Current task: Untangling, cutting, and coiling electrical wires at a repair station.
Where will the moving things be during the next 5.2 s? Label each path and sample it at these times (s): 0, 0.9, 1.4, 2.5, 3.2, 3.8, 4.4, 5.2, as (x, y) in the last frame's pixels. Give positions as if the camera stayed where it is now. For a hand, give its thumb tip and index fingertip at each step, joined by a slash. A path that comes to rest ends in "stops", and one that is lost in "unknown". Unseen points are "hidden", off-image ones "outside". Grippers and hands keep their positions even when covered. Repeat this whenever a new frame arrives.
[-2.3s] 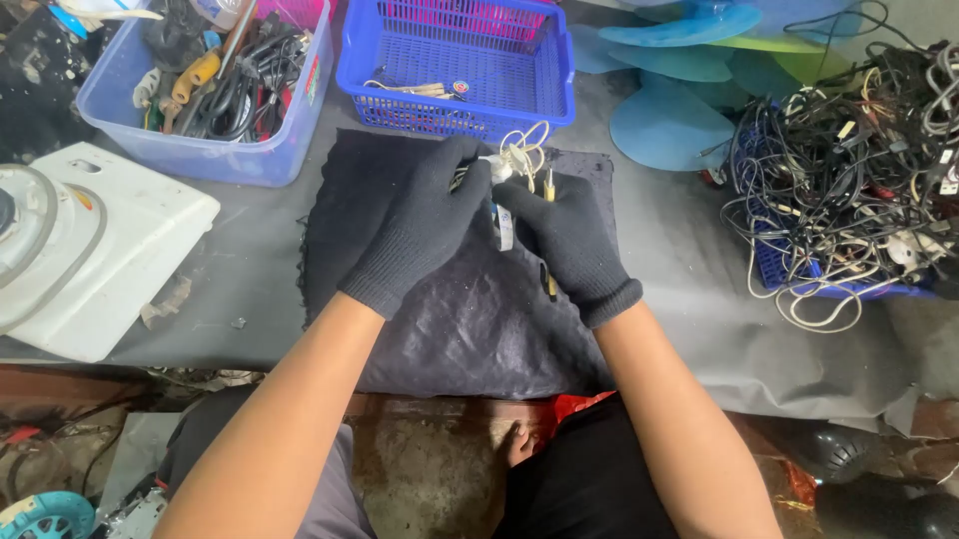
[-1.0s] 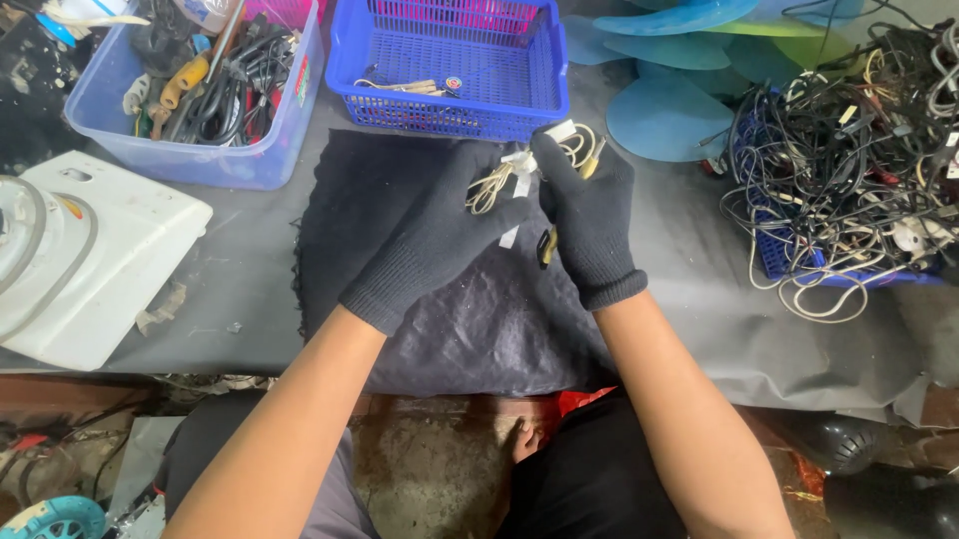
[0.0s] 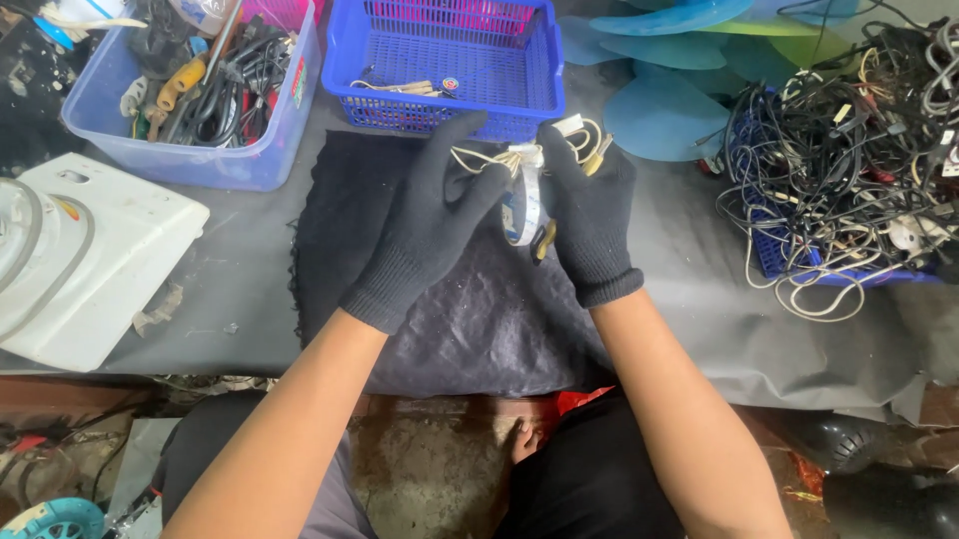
white coiled cable bundle: (524, 156) (523, 158) (519, 161) (484, 142) (466, 133) (475, 141) (485, 147) (482, 146)
roll of tape: (520, 207) (523, 213) (504, 218) (473, 208) (453, 199) (455, 202) stops
yellow utility knife: (566, 204) (565, 203) (562, 200) (565, 192) (559, 193) (537, 186) (532, 188) (547, 199)
left hand: (512, 171)/(493, 117) (540, 195)/(522, 150) (515, 178)/(501, 168) (466, 152)/(456, 158) (448, 139)/(446, 138) (455, 145)/(450, 147) (466, 153)/(464, 152) (453, 148)/(451, 146)
right hand: (545, 128)/(547, 149) (539, 133)/(544, 146) (537, 134)/(541, 150) (565, 139)/(550, 120) (540, 165)/(519, 174) (513, 185)/(508, 157) (517, 202)/(515, 167) (547, 214)/(536, 195)

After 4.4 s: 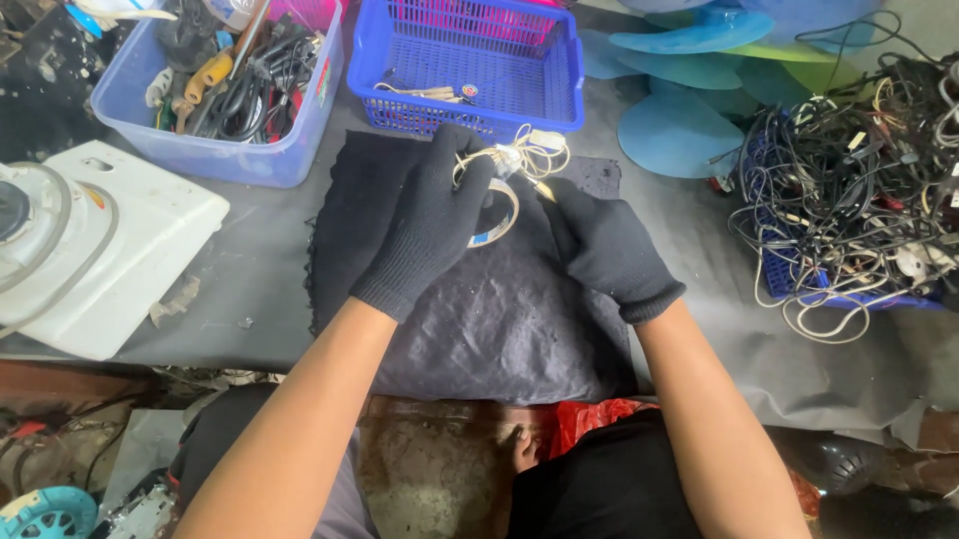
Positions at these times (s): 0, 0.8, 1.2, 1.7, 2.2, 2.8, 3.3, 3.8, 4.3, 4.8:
white coiled cable bundle: (509, 157) (506, 156) (518, 165) (524, 167) (525, 165) (530, 171) (531, 168) (511, 155) (513, 159) (519, 162)
roll of tape: (487, 213) (482, 212) (492, 218) (499, 221) (501, 219) (507, 221) (503, 219) (489, 210) (491, 213) (495, 218)
yellow utility knife: (551, 199) (564, 210) (544, 206) (552, 207) (566, 216) (549, 205) (570, 218) (597, 196) (563, 199) (543, 201)
right hand: (535, 212)/(536, 177) (563, 225)/(553, 206) (540, 225)/(537, 189) (550, 226)/(546, 195) (561, 228)/(549, 210) (543, 223)/(539, 194) (565, 229)/(554, 223) (588, 205)/(583, 234) (557, 216)/(562, 193) (548, 235)/(551, 196)

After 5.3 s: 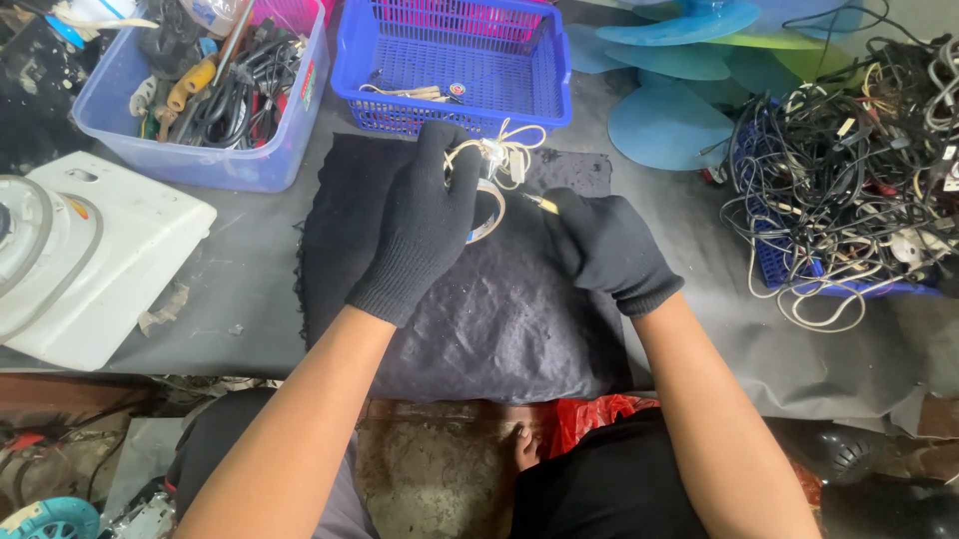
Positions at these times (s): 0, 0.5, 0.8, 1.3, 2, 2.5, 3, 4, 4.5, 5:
white coiled cable bundle: (494, 156) (510, 167) (505, 167) (507, 168) (516, 165) (518, 171) (503, 163) (515, 164) (502, 162) (507, 165)
roll of tape: (475, 211) (488, 219) (486, 219) (493, 222) (498, 220) (502, 227) (485, 218) (494, 224) (479, 215) (485, 221)
yellow utility knife: (551, 208) (534, 201) (531, 198) (535, 199) (570, 199) (548, 203) (603, 190) (564, 194) (544, 196) (558, 197)
left hand: (469, 150)/(464, 150) (486, 167)/(482, 162) (486, 170)/(482, 165) (486, 163)/(481, 173) (491, 162)/(489, 164) (501, 163)/(497, 168) (474, 153)/(474, 156) (481, 150)/(485, 159) (478, 152)/(477, 163) (486, 155)/(488, 159)
right hand: (549, 229)/(543, 206) (534, 228)/(533, 196) (535, 226)/(535, 194) (531, 229)/(529, 186) (552, 216)/(553, 201) (540, 216)/(540, 197) (579, 195)/(581, 213) (563, 260)/(543, 204) (537, 220)/(538, 198) (551, 215)/(552, 190)

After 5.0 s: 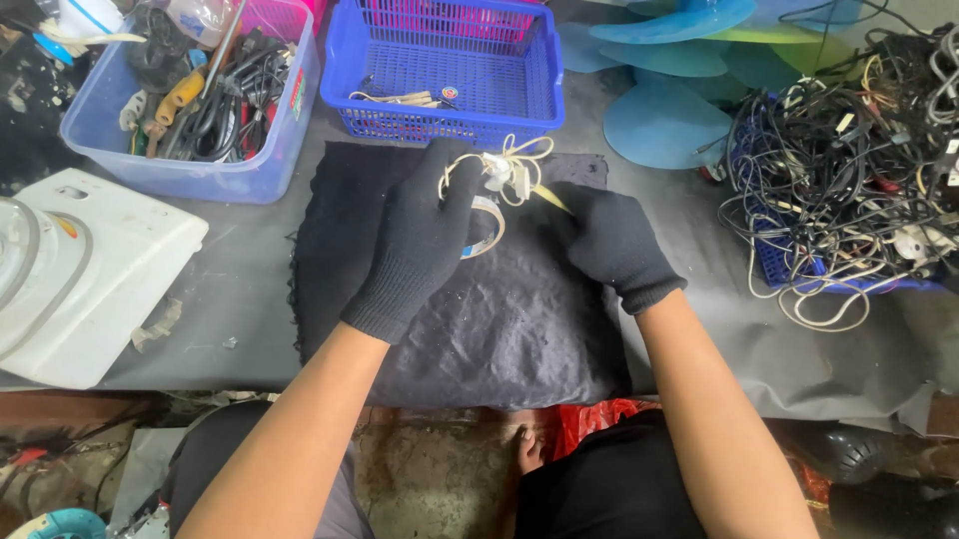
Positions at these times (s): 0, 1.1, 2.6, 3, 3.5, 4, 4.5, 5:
white coiled cable bundle: (498, 169) (471, 141) (502, 186) (500, 195) (486, 167) (465, 169) (455, 148) (403, 71)
roll of tape: (477, 226) (486, 225) (606, 167) stops
yellow utility knife: (551, 199) (613, 217) (613, 217) (613, 217) (613, 217) (613, 217) (613, 217) hidden
left hand: (475, 159)/(478, 164) (445, 143)/(453, 151) (521, 172)/(499, 170) (515, 188)/(497, 189) (469, 173)/(463, 127) (455, 151)/(449, 117) (452, 145)/(452, 126) (403, 143)/(367, 71)
right hand: (547, 216)/(547, 190) (501, 252)/(501, 238) (498, 196)/(496, 182) (490, 220)/(489, 178) (513, 168)/(509, 186) (450, 175)/(460, 153) (439, 147)/(442, 151) (413, 78)/(407, 63)

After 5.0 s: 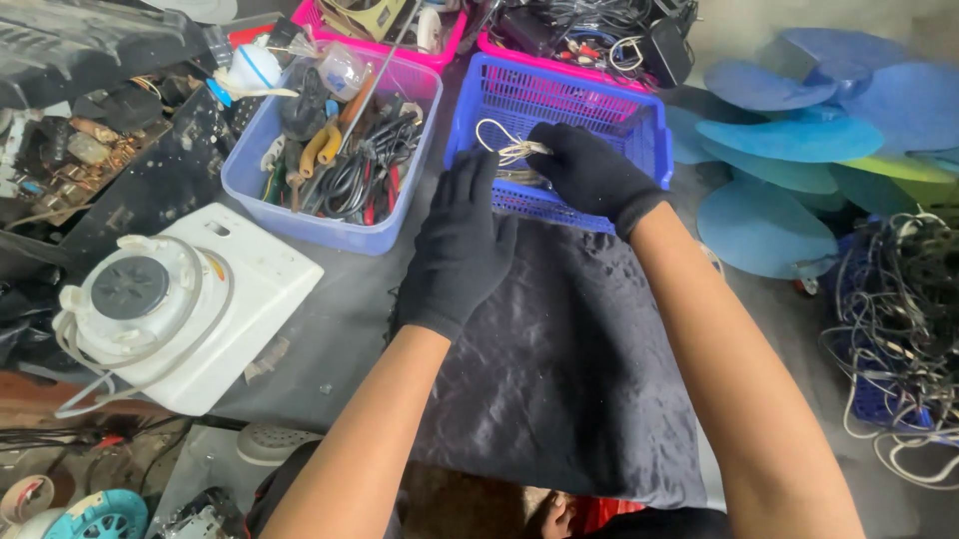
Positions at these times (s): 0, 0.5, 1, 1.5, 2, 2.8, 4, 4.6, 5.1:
white coiled cable bundle: (517, 148) (477, 155) (496, 160) (491, 154) (488, 159) (508, 175) (516, 170) stops
left hand: (511, 220)/(494, 154) (502, 224)/(497, 167) (503, 205)/(508, 161) (491, 208)/(497, 179) (497, 210)/(495, 184) (482, 195)/(503, 165) (581, 238)/(600, 210) (864, 348)/(882, 310) (891, 363)/(918, 325)
right hand: (527, 157)/(521, 140) (494, 172)/(485, 164) (495, 197)/(485, 180) (485, 172)/(487, 179) (518, 205)/(504, 174) (521, 203)/(507, 167) (603, 261)/(629, 164) outside outside

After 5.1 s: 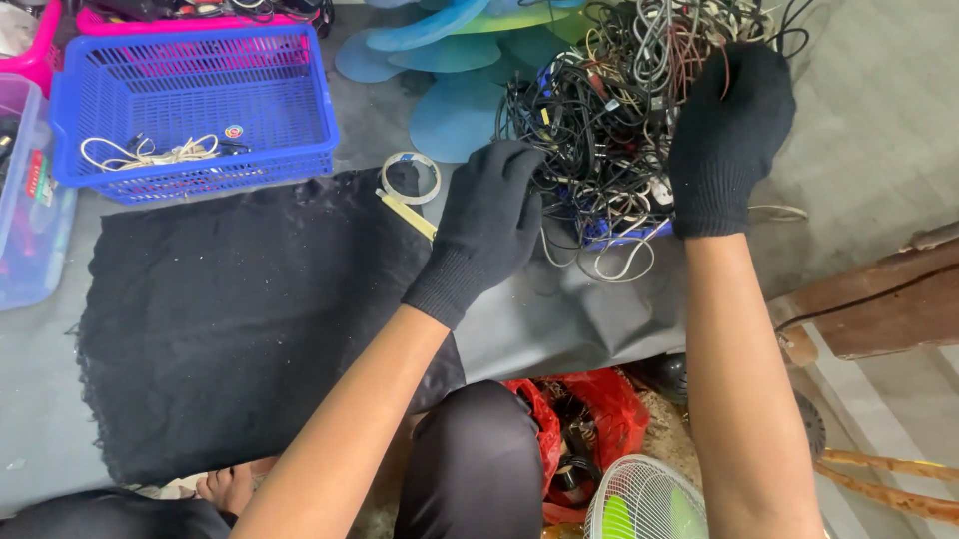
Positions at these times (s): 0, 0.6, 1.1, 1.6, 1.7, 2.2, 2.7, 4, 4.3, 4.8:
thin red wire: (704, 63) (561, 100) (534, 132) (487, 161) (488, 153) (365, 145) (243, 220) (259, 280) (250, 262) (211, 304)
left hand: (536, 198)/(542, 156) (547, 111)/(562, 115) (467, 133)/(475, 139) (471, 120)/(453, 166) (483, 131)/(502, 155) (342, 131)/(350, 154) (185, 211)/(217, 227) (306, 288)/(303, 274) (297, 225)/(283, 238) (210, 295)/(211, 245)
right hand: (727, 60)/(721, 68) (531, 177)/(527, 129) (578, 127)/(618, 66) (550, 144)/(550, 105) (514, 166)/(510, 132) (429, 186)/(429, 187) (362, 244)/(364, 253) (223, 223)/(234, 230) (209, 202)/(217, 221) (222, 237)/(210, 222)

